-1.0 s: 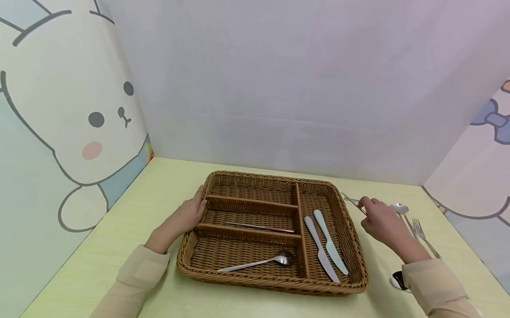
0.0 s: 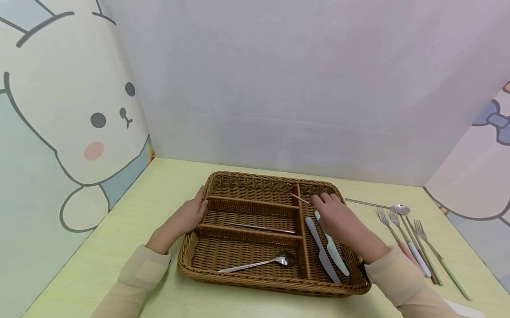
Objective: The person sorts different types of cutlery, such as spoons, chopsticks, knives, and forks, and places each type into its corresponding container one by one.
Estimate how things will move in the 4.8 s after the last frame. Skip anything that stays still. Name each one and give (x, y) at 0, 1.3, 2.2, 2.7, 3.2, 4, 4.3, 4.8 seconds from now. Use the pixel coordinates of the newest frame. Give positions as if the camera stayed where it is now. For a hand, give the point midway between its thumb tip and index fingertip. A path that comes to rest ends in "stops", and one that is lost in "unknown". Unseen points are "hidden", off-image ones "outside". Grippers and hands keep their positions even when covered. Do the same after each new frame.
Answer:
metal chopstick: (314, 206) (277, 221) (257, 224) (257, 227) stops
right hand: (320, 213) (272, 227) (263, 234) (264, 232) (265, 228) (296, 208) (314, 205) (354, 207)

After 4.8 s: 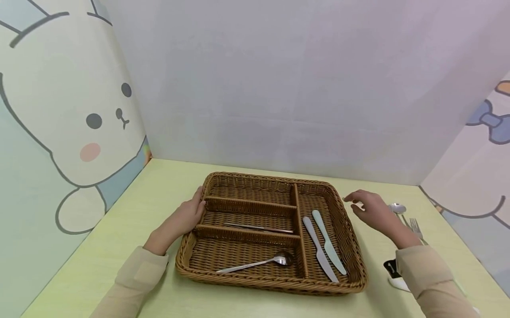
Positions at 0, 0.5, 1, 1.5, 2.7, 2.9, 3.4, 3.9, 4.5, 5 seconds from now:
pink-handled fork: (397, 241) (397, 241) (397, 241) (396, 239) (392, 237) (391, 235) (377, 217) (352, 200) (311, 191) (294, 195)
right hand: (351, 206) (380, 220) (394, 232) (397, 236) (393, 235) (391, 231) (378, 217) (351, 201) (310, 193) (288, 199)

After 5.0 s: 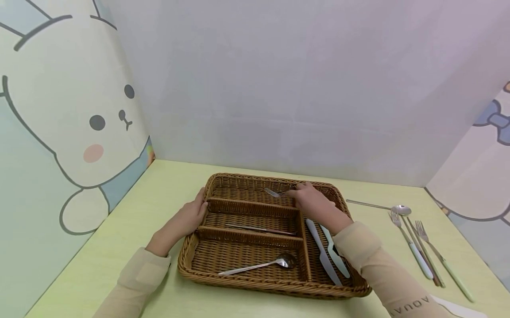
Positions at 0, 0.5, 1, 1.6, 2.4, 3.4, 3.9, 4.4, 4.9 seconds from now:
pink-handled fork: (296, 196) (285, 196) (278, 198) (264, 199) (266, 202) (251, 200) stops
right hand: (291, 200) (279, 202) (274, 206) (266, 206) (270, 208) (278, 200) (299, 193) (334, 191) (369, 205)

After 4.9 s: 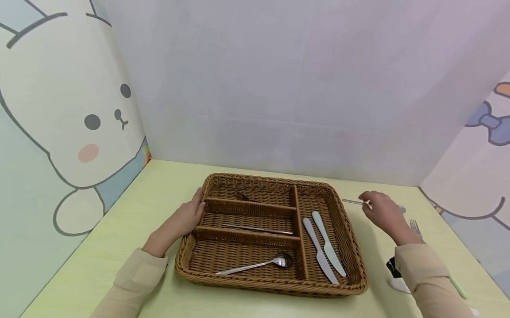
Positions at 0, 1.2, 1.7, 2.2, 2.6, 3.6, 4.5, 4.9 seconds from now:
blue-handled fork: (406, 237) (406, 237) (402, 237) (402, 237) (393, 226) (347, 197) (298, 191) (285, 191)

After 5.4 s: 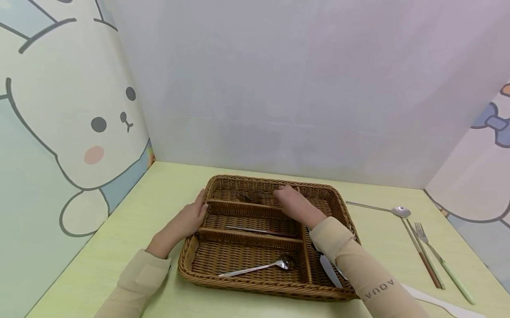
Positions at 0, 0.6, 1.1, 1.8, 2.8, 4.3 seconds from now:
blue-handled fork: (278, 196) (270, 201) (269, 201) stops
right hand: (278, 205) (273, 209) (273, 208) (271, 206) (280, 196) (371, 209)

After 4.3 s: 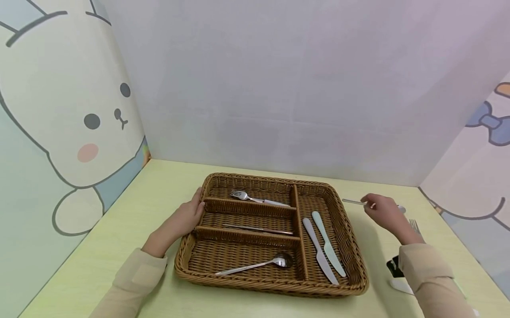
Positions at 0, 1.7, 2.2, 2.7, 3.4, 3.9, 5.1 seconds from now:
brown-handled metal chopstick: hidden hidden hidden (403, 236) (381, 221) (365, 212) (299, 204)

